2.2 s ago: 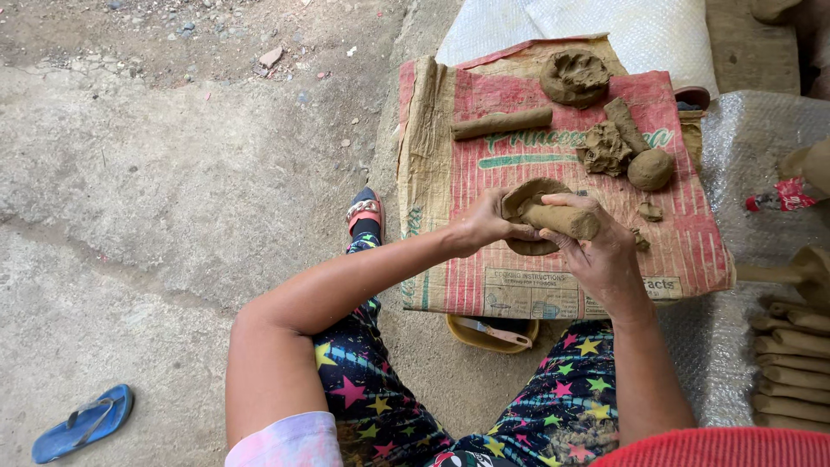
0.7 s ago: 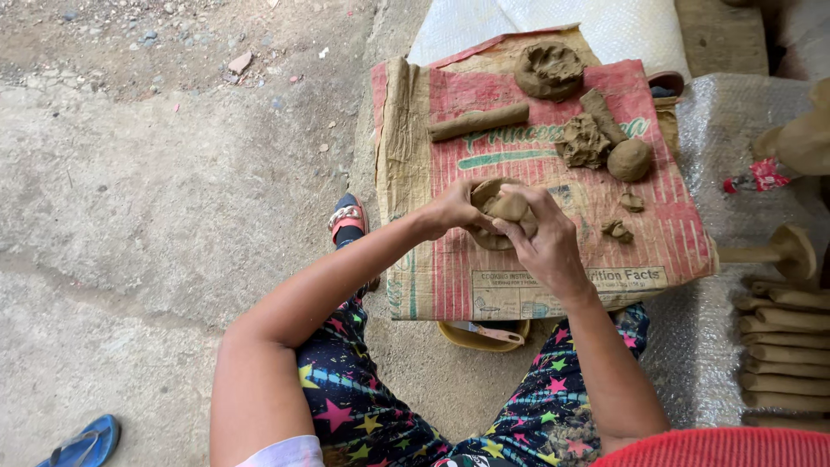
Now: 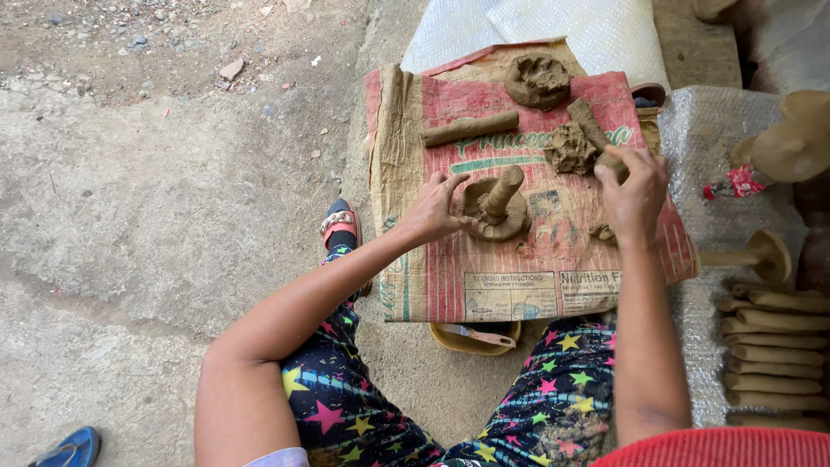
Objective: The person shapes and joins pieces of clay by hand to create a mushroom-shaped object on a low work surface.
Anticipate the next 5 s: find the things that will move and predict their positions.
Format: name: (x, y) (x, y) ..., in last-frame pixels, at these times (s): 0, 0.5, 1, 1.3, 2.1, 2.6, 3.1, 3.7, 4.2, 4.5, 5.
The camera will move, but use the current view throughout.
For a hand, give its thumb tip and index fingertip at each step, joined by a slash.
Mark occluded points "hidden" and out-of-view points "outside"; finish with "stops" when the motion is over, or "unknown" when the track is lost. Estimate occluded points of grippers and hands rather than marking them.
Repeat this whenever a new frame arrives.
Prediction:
thin clay coil: hidden hidden hidden hidden (612, 151) hidden hidden hidden (488, 247) (485, 232) (492, 226)
left hand: (477, 230)/(465, 171) (475, 208)/(458, 151) (478, 193)/(462, 156) (488, 186)/(476, 164) (536, 225)/(548, 207) (580, 260)/(599, 214) (622, 374)/(643, 250) (555, 323)/(583, 323) (489, 262)/(486, 252) (484, 240)/(479, 226) (480, 225)/(479, 212)
right hand: (590, 170)/(604, 148) (566, 166)/(583, 140) (577, 174)/(584, 163) (578, 174)/(586, 165) (595, 177)/(599, 162) (593, 312)/(649, 242) (616, 386)/(643, 253) (604, 293)/(590, 246) (499, 260)/(501, 245) (493, 244)/(494, 231) (493, 231)/(502, 215)

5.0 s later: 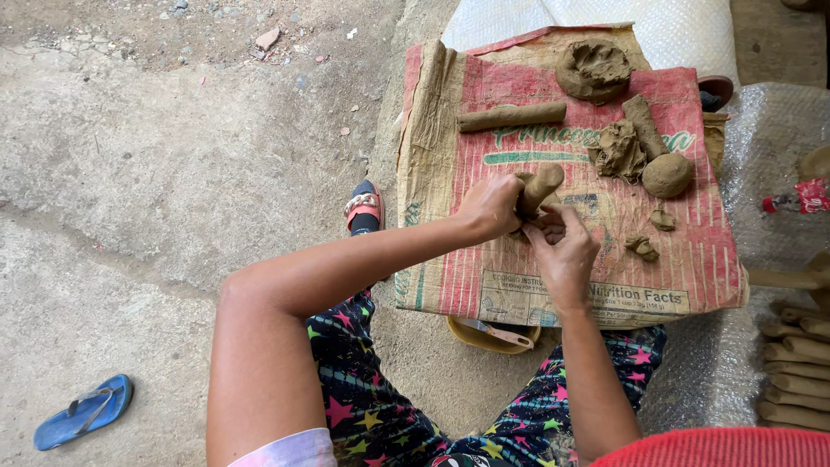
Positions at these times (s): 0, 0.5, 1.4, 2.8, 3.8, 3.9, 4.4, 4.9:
clay mushroom with stem: (533, 200) (531, 208) (537, 198) (532, 183) (528, 195) stops
small clay scrap: (661, 219) (661, 219) (661, 219) (661, 219) (661, 219) (661, 219) (665, 218) (533, 276)
left hand: (516, 218)/(516, 203) (508, 214)/(511, 203) (514, 201)/(521, 193) (519, 212)/(513, 189) (510, 216)/(517, 172) (499, 217)/(503, 174) (484, 247)/(478, 209) (528, 297)/(534, 257)
right hand: (530, 226)/(541, 210) (532, 226)/(539, 208) (545, 212)/(550, 182) (530, 217)/(540, 200) (603, 150)/(603, 116) (604, 151)/(603, 113) (659, 217)/(669, 209) (550, 289)/(551, 269)

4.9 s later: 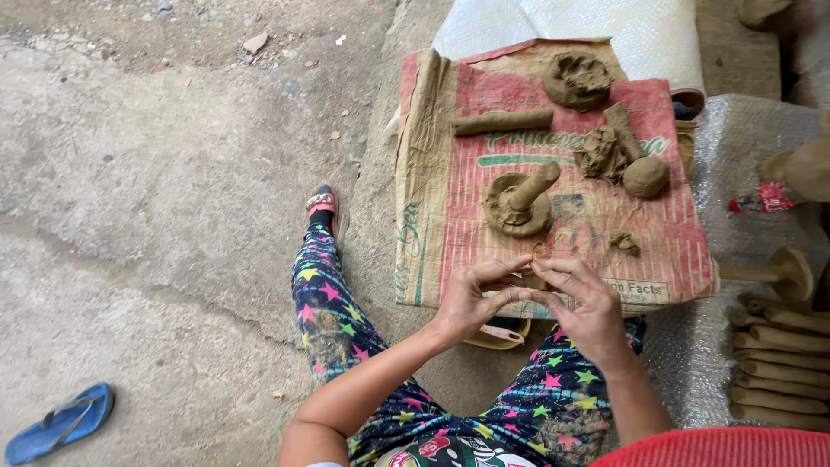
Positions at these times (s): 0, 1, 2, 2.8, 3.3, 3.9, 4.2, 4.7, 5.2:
small clay scrap: (528, 276) (501, 287) (501, 192) hidden hidden hidden hidden hidden hidden
left hand: (524, 296)/(529, 258) (494, 293)/(500, 279) (512, 224)/(514, 184) (506, 210)/(510, 183) (505, 210)/(508, 182) (509, 209)/(507, 178) (507, 209)/(494, 199) (502, 216)/(496, 200) (494, 226)/(501, 204)
right hand: (545, 288)/(545, 268) (509, 297)/(509, 284) (538, 199)/(525, 188) (518, 223)/(529, 196) (507, 229)/(526, 205) (497, 234)/(520, 215) (501, 238)/(518, 215) (513, 239)/(519, 222) (515, 237)/(512, 218)

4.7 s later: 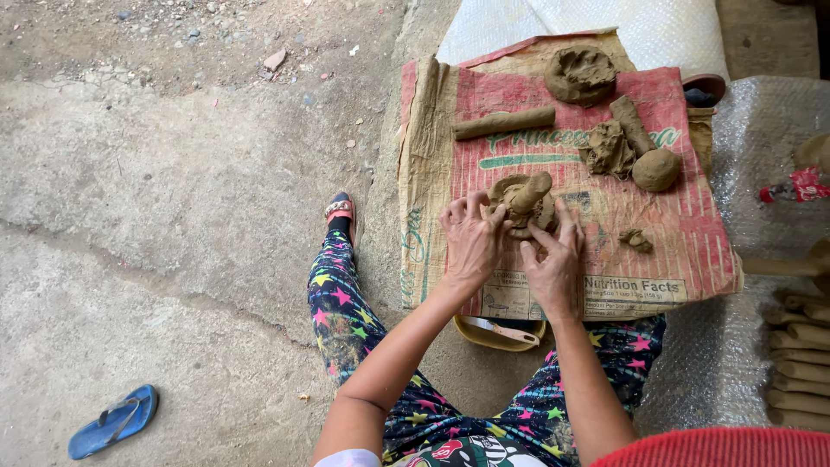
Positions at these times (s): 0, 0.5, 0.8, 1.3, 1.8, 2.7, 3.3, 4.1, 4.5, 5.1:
clay mushroom with stem: (523, 204) (525, 200) (523, 200) (515, 212) (516, 276) (509, 315) (519, 344) stops
left hand: (509, 225)/(503, 208) (502, 235)/(509, 212) (509, 233)/(513, 216) (519, 236)/(482, 177) (530, 292)/(522, 237) (518, 320)/(505, 263) (523, 362)/(526, 309) stops
right hand: (523, 247)/(529, 229) (525, 245)/(522, 225) (523, 242)/(518, 228) (510, 212)/(528, 186) (515, 286)/(527, 265) (512, 336)/(517, 311) (534, 338)/(542, 299) (547, 320)/(551, 299) (539, 329)/(544, 302) (539, 322)/(560, 293)

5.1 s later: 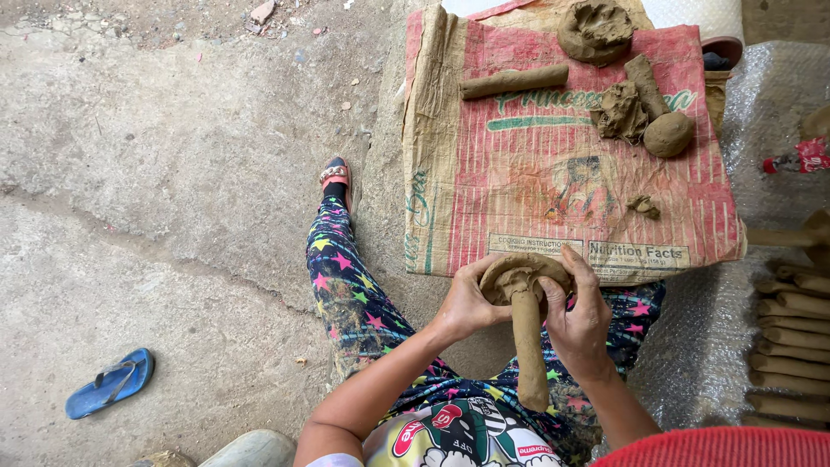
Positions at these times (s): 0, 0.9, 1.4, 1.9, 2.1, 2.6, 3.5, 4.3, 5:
clay mushroom with stem: (525, 293) (524, 294) (526, 295) (524, 296) (526, 303) (523, 302) (517, 290) (520, 268) (524, 274)
left hand: (528, 311)/(525, 262) (528, 311)/(527, 268) (529, 312)/(531, 269) (525, 315)/(526, 272) (522, 320)/(524, 280) (520, 321)/(525, 278) (520, 310)/(519, 262) (524, 290)/(512, 238) (523, 297)/(520, 248)
right hand: (542, 278)/(566, 248) (544, 281)/(544, 261) (557, 278)/(551, 269) (537, 295)/(540, 255) (529, 300)/(534, 253) (543, 280)/(538, 257) (569, 333)/(534, 303) (518, 297)/(540, 275) (516, 299)/(536, 277)

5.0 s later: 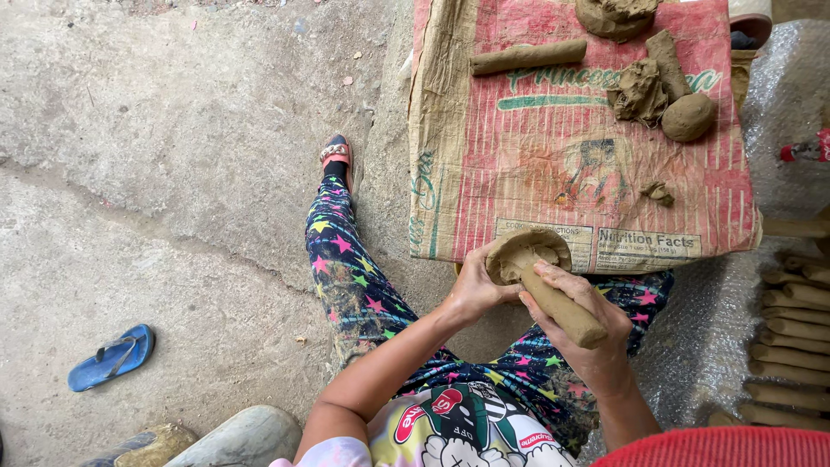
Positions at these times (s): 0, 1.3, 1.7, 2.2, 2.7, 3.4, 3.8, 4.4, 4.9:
clay mushroom with stem: (533, 269) (535, 288) (536, 284) (548, 242) (551, 236) (556, 236) (555, 237) (555, 232) (548, 233)
left hand: (531, 291)/(529, 240) (532, 315)/(539, 268) (531, 309)/(543, 257) (544, 264)/(555, 207) (548, 259)/(560, 200) (549, 260)/(563, 201) (550, 261)/(561, 201) (556, 253)/(552, 196) (553, 254)/(552, 200)
right hand: (524, 295)/(547, 274) (552, 271)/(551, 247) (579, 292)/(555, 256) (618, 268)/(589, 225) (625, 275)/(583, 253) (583, 211)/(597, 170) (573, 211)/(592, 173) (580, 221)/(620, 184) (617, 240)/(605, 212)

